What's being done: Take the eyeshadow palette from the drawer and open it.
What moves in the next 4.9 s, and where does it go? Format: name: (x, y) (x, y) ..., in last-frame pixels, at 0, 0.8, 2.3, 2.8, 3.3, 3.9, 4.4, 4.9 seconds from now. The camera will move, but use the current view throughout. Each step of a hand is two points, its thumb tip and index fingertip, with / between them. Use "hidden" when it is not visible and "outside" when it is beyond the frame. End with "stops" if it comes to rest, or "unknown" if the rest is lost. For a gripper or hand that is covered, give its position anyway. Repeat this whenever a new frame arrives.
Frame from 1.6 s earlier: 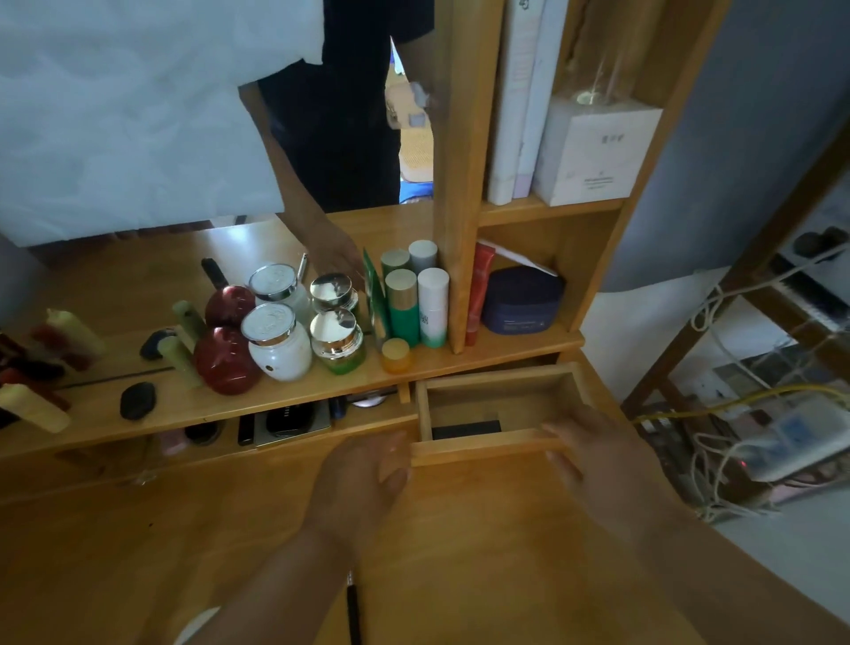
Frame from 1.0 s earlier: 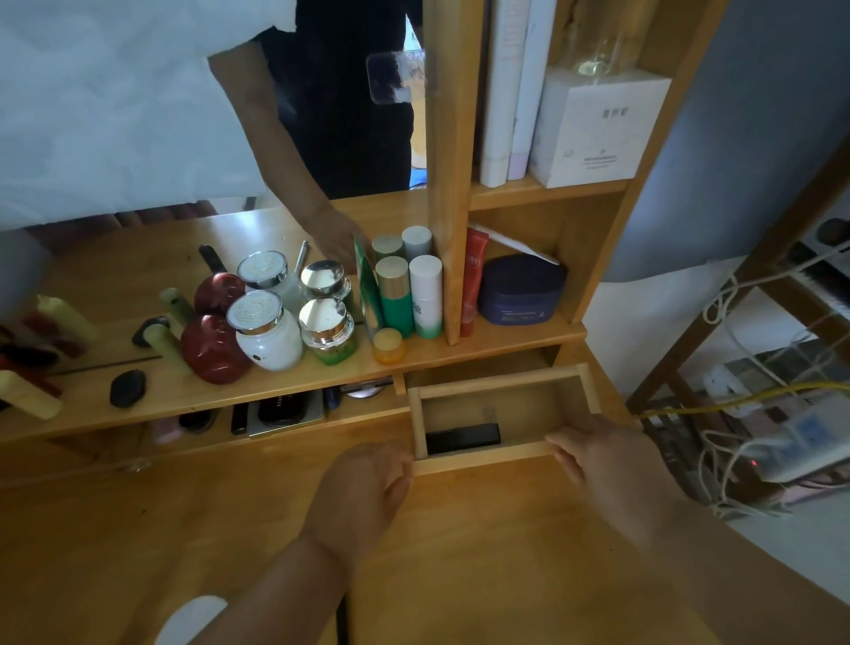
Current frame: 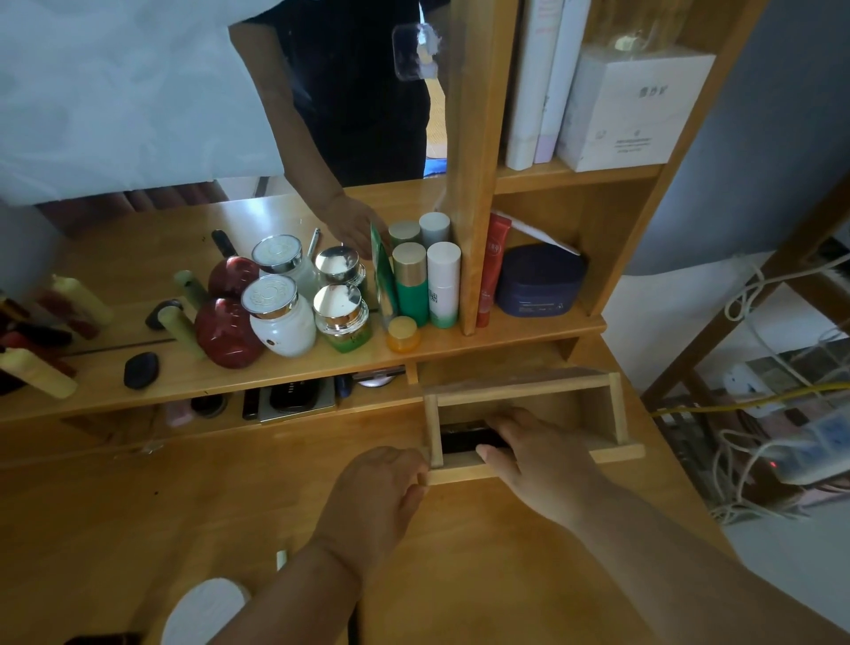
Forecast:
small wooden drawer: (527, 426) (525, 411) (519, 397) stops
black eyeshadow palette with patterned lid: (473, 438) (498, 431) (422, 501) (393, 542) (415, 547) (423, 544) (438, 544) (443, 566)
left hand: (432, 483)/(436, 478) (429, 463)/(433, 459) (456, 554)/(426, 469) (429, 580)/(410, 472) (423, 579)/(429, 506) (409, 540)/(438, 488) (470, 590)/(435, 453) (440, 543)/(450, 493)
right hand: (478, 436)/(478, 409) (518, 452)/(512, 417) (467, 475)/(436, 424) (415, 497)/(401, 457) (431, 511)/(416, 480) (459, 489)/(436, 515) (455, 527)/(427, 534) (462, 545)/(431, 555)

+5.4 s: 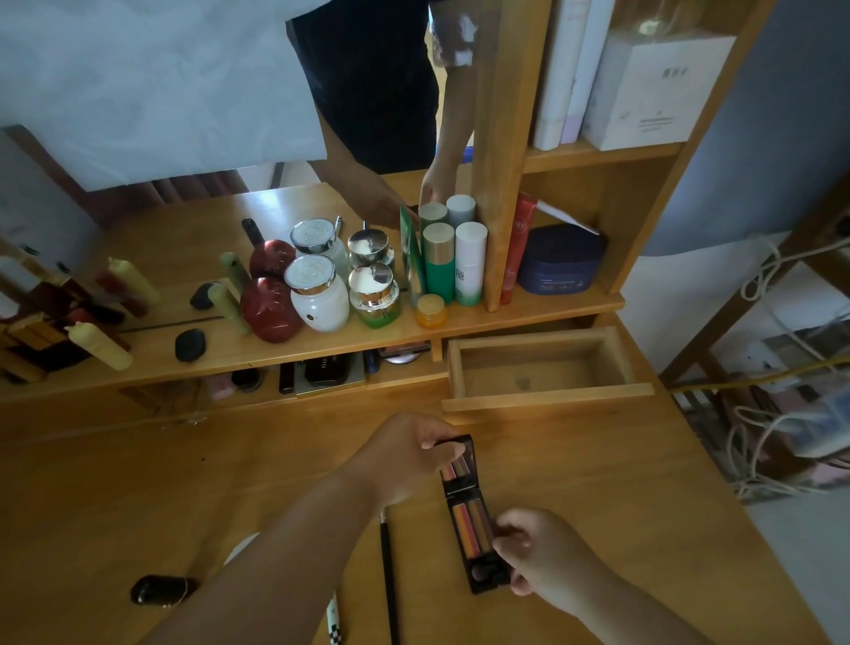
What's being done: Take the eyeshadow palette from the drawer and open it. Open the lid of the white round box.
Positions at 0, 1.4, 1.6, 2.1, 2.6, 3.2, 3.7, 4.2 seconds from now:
black eyeshadow palette with patterned lid: (471, 521) (448, 503) stops
white round box: (242, 548) (242, 548) (238, 581) (232, 586) (246, 567) (252, 558) (263, 538) (265, 489)
left hand: (462, 445)/(477, 451) (296, 483)/(318, 476) (282, 557)/(282, 487) (265, 607)/(268, 506) (274, 604)/(293, 509) (272, 604)/(295, 499) (273, 585)/(308, 482) (283, 521)/(299, 459)
right hand: (495, 539)/(486, 528) (383, 519)/(380, 493) (328, 533)/(324, 489) (278, 593)/(268, 511) (258, 616)/(272, 497) (263, 604)/(284, 487) (279, 585)/(295, 493) (295, 500)/(309, 456)

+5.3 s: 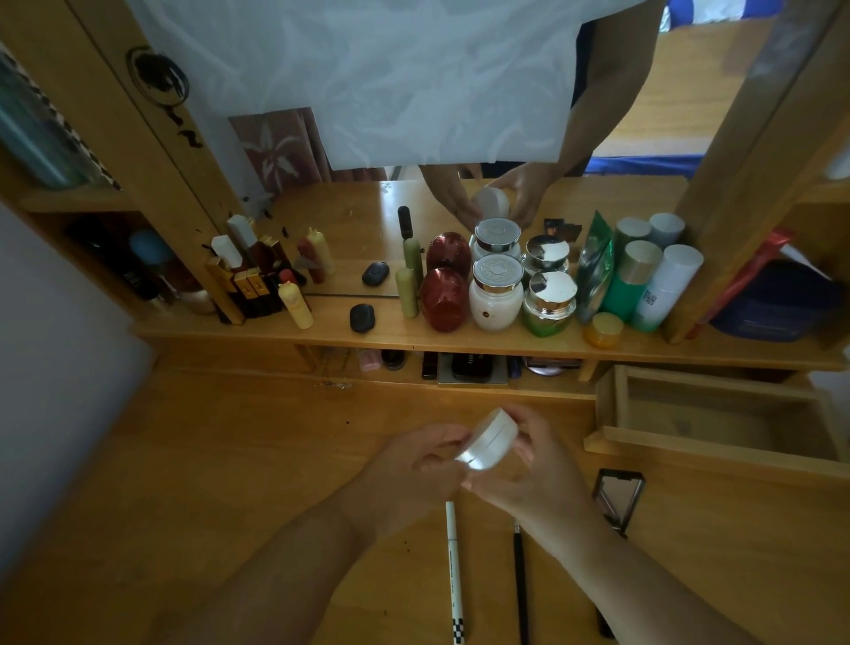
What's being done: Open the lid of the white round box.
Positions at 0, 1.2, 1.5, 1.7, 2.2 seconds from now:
white round box: (487, 440) (480, 477) (462, 492) (447, 507) (397, 529)
left hand: (475, 468)/(481, 428) (489, 501)/(487, 431) (461, 505)/(474, 449) (441, 460)/(457, 458) (405, 463)/(413, 476)
right hand: (454, 485)/(488, 411) (474, 521)/(469, 463) (456, 542)/(459, 470) (446, 562)/(448, 473) (384, 577)/(434, 448)

